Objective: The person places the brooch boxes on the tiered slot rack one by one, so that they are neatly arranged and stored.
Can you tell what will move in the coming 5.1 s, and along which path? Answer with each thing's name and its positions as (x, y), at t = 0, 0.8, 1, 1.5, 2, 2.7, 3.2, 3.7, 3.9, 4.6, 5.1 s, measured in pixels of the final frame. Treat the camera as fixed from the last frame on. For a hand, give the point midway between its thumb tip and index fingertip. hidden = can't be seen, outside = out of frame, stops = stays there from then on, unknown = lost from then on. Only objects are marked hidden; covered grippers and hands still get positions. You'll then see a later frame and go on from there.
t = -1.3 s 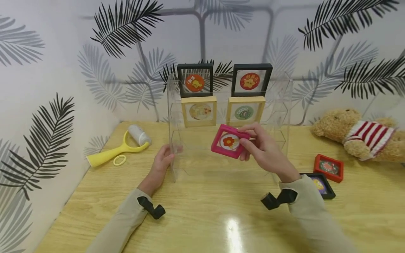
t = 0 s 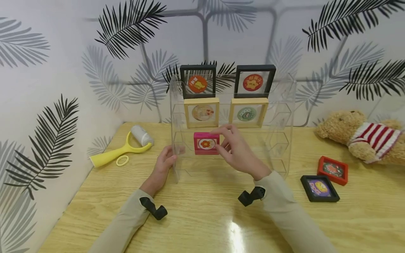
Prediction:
red brooch box with green badge: (333, 170) (333, 170) (333, 170) (333, 170) (333, 170) (333, 169) (329, 152) (329, 149) (317, 149) (274, 143) (249, 134)
right hand: (213, 139) (257, 134) (274, 133) (312, 140) (323, 158) (326, 167) (323, 153) (327, 141) (320, 139) (279, 135) (255, 133)

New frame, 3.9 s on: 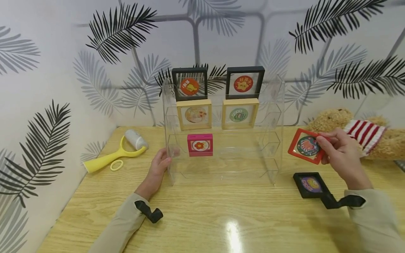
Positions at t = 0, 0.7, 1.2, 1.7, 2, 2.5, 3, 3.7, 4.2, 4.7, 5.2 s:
red brooch box with green badge: (307, 146) (265, 143) (242, 135) (239, 144) stops
black brooch box with purple and yellow badge: (311, 185) (311, 185) (311, 185) (311, 185) (311, 185) (311, 185) (311, 185) (311, 186) (310, 179) (308, 177) (266, 189)
right hand: (310, 137) (270, 134) (248, 133) (243, 138) (248, 137) (273, 142) (300, 155) (305, 178) (304, 173) (300, 161) (263, 168)

